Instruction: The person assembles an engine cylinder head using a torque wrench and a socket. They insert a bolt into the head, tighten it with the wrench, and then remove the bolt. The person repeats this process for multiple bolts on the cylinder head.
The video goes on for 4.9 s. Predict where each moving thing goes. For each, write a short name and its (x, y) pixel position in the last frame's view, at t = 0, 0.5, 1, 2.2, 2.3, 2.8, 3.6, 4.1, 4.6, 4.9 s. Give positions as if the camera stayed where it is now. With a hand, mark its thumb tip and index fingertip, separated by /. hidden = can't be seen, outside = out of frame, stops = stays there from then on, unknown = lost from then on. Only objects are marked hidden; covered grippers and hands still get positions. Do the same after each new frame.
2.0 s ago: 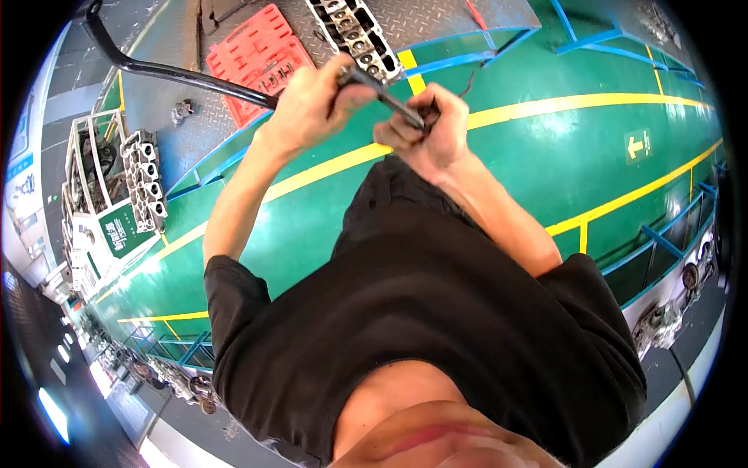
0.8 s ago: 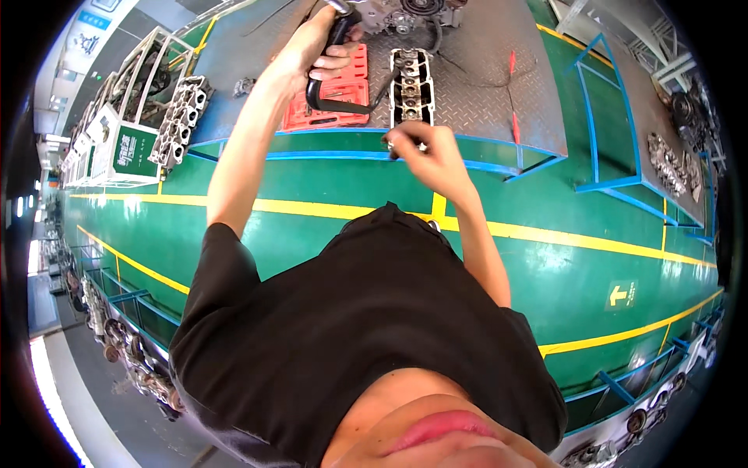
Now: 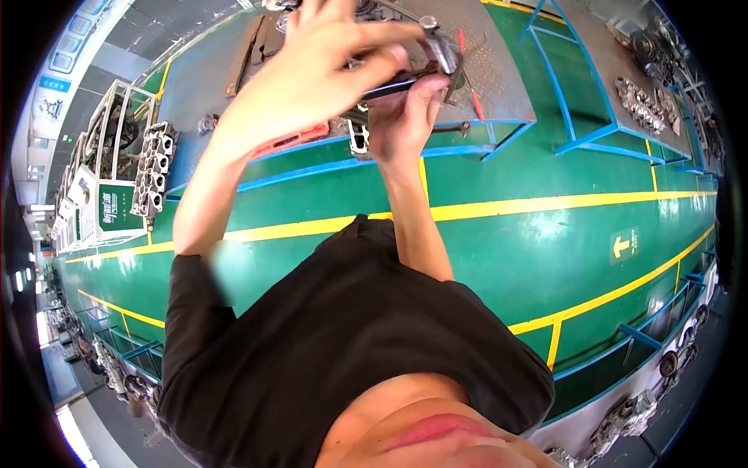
black C-shaped valve spring compressor: (380, 99) (396, 126) (411, 127) (415, 160) (413, 165) (363, 204) (335, 168) (337, 161) (342, 157) (378, 150)
left hand: (400, 62)/(405, 45) (440, 30)/(432, 38) (484, 31)/(467, 56) (338, 38)/(347, 47) (332, 32)/(343, 42) (350, 90)/(346, 74) (287, 78)/(293, 66) (270, 73)/(287, 72) (293, 72)/(309, 65) (327, 53)/(335, 74)
right hand: (444, 81)/(415, 38) (445, 71)/(423, 49) (534, 104)/(460, 80) (396, 80)/(378, 98) (396, 86)/(375, 101) (358, 94)/(347, 133) (370, 76)/(337, 111) (364, 74)/(334, 111) (368, 74)/(340, 109) (360, 86)/(345, 111)

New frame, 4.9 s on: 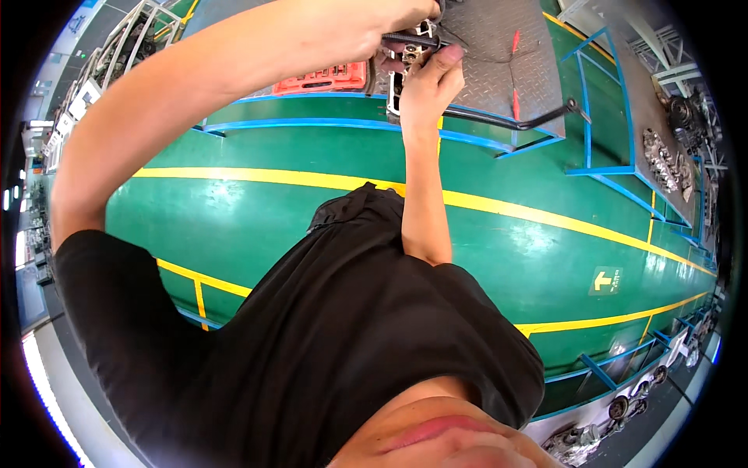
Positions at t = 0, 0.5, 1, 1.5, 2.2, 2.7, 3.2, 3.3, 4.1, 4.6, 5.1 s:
black C-shaped valve spring compressor: (450, 112) (446, 131) (445, 143) (435, 137) (413, 117) (487, 198) (431, 203) (433, 198) (426, 185) (466, 164) (472, 172)
left hand: (434, 2)/(433, 25) outside outside outside/(412, 3) outside/(492, 10) (447, 145)/(447, 124) (393, 129)/(437, 131) (406, 135)/(452, 131) (447, 126)/(437, 92) (448, 101)/(446, 83) (432, 105)/(433, 103)
right hand: (456, 46)/(423, 64) (458, 36)/(426, 55) (463, 34)/(426, 41) (464, 45)/(428, 53) (513, 64)/(468, 65) (449, 120)/(466, 153) (448, 121)/(429, 156) (455, 119)/(432, 152) (458, 116)/(432, 144) (475, 114)/(439, 127) (468, 129)/(445, 136)

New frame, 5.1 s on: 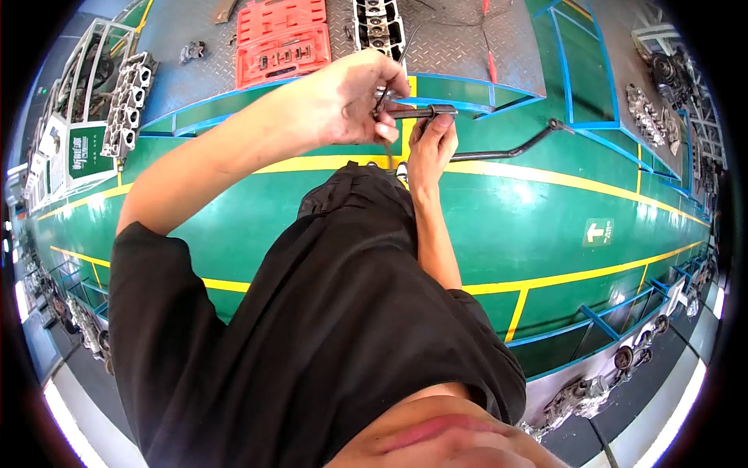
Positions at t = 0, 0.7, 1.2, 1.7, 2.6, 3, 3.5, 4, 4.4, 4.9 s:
black C-shaped valve spring compressor: (456, 157) (445, 172) (449, 184) (410, 157) (403, 193) (414, 184) (402, 174) (394, 168) (396, 179) (427, 184)
left hand: (406, 92)/(407, 89) (416, 75)/(404, 82) (437, 79)/(423, 75) (442, 37)/(436, 28) (361, 104)/(426, 108) (395, 104)/(403, 82) (372, 74)/(400, 79) (395, 83)/(408, 79) (429, 87)/(452, 79) (412, 84)/(426, 79)
right hand: (447, 110)/(423, 117) (442, 115)/(419, 124) (461, 111)/(427, 122) (476, 52)/(438, 75) (436, 90)/(408, 131) (461, 93)/(415, 123) (444, 102)/(405, 129) (428, 99)/(403, 129) (411, 98)/(404, 134) (448, 89)/(427, 122)

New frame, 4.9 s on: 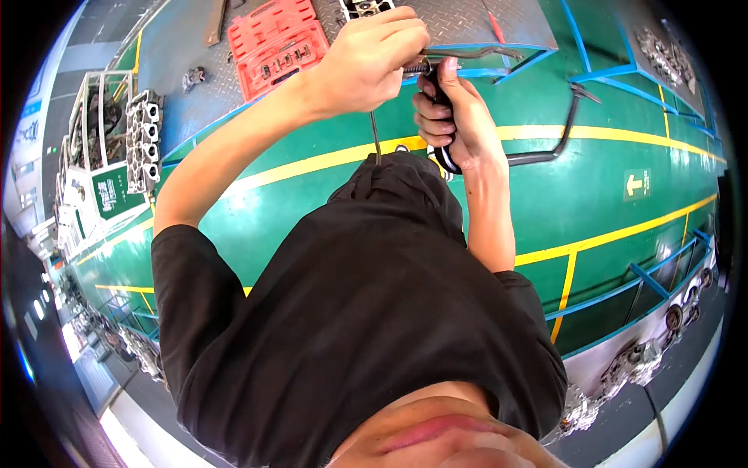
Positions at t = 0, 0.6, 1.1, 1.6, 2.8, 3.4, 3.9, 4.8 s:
black C-shaped valve spring compressor: (448, 161) (453, 156) (475, 121) (385, 150) (421, 100) (446, 115) (398, 127) (431, 129)
left hand: (407, 60)/(419, 51) (427, 100)/(446, 95) (384, 71)/(379, 63) (334, 101)/(369, 104) (319, 74)/(307, 81) (370, 133)/(384, 137) (280, 122)/(290, 109) (338, 52)/(371, 72)
right hand: (448, 57)/(435, 96) (479, 32)/(447, 67) outside/(394, 22) (383, 8)/(364, 52) (373, 26)/(370, 51) (421, 12)/(387, 54) (346, 124)/(370, 161) (431, 26)/(413, 70)

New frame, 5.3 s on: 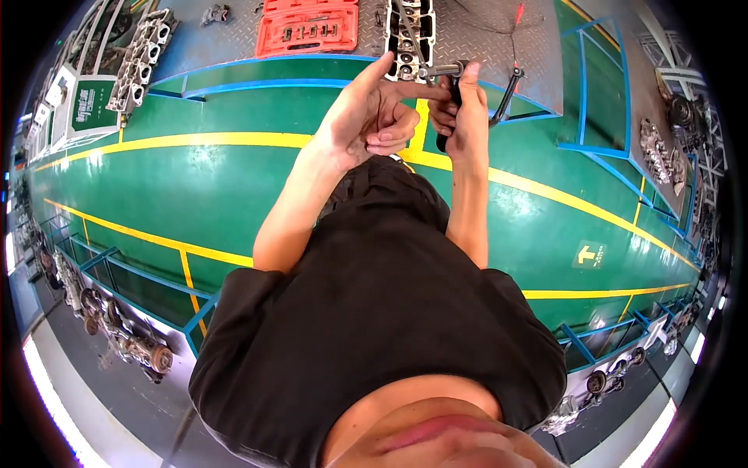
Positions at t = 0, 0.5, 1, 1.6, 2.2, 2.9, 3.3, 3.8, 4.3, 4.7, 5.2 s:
black C-shaped valve spring compressor: (443, 140) (441, 130) (442, 126) (434, 130) (438, 134) (440, 130) (439, 125) (433, 128) (387, 130) (264, 131) (240, 147)
left hand: (388, 57)/(448, 99) (390, 20)/(442, 50) (367, 29)/(398, 50) (356, 20)/(412, 47) (362, 41)/(420, 84) (374, 47)/(425, 108) (369, 33)/(430, 81) (353, 31)/(419, 59) (377, 133)/(369, 102) (279, 124)/(265, 105) (253, 138)/(251, 145)
right hand: (477, 62)/(443, 89) (461, 55)/(435, 82) (471, 51)/(441, 78) (459, 57)/(432, 84) (460, 61)/(434, 87) (462, 57)/(437, 86) (460, 55)/(436, 84) (449, 56)/(426, 85) (415, 58)/(388, 92) (296, 71)/(264, 103) (363, 143)/(367, 147)

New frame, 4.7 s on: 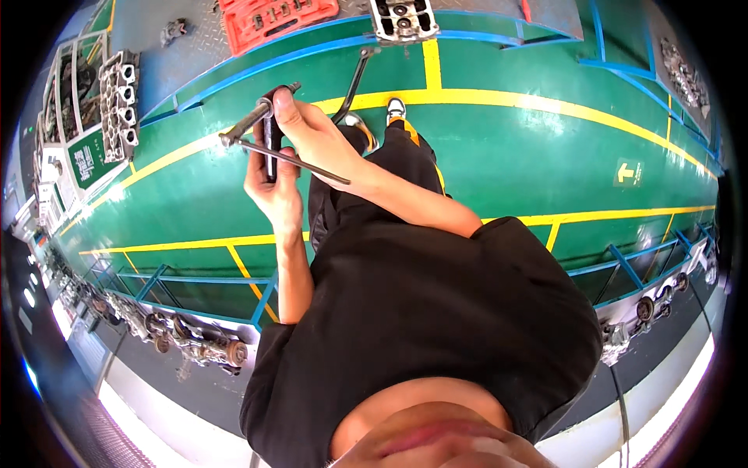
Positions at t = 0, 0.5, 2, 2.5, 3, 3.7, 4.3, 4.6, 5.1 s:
black C-shaped valve spring compressor: (272, 164) (253, 165) (375, 106) (379, 101) (375, 105) (346, 129) (345, 153) (348, 150) (354, 146)
left hand: (286, 148)/(262, 126) (263, 152)/(264, 158) (383, 101)/(380, 108) (386, 96)/(383, 108) (382, 101)/(380, 108) (347, 119)/(346, 128) (335, 147)/(338, 155) (341, 142)/(343, 149) (346, 138)/(348, 148)
right hand: (280, 95)/(260, 136) (383, 121)/(388, 122) (417, 45)/(416, 34) (410, 41)/(413, 28) (416, 48)/(418, 30) outside (273, 16)/(263, 19) (272, 14)/(270, 13) (291, 8)/(293, 4)

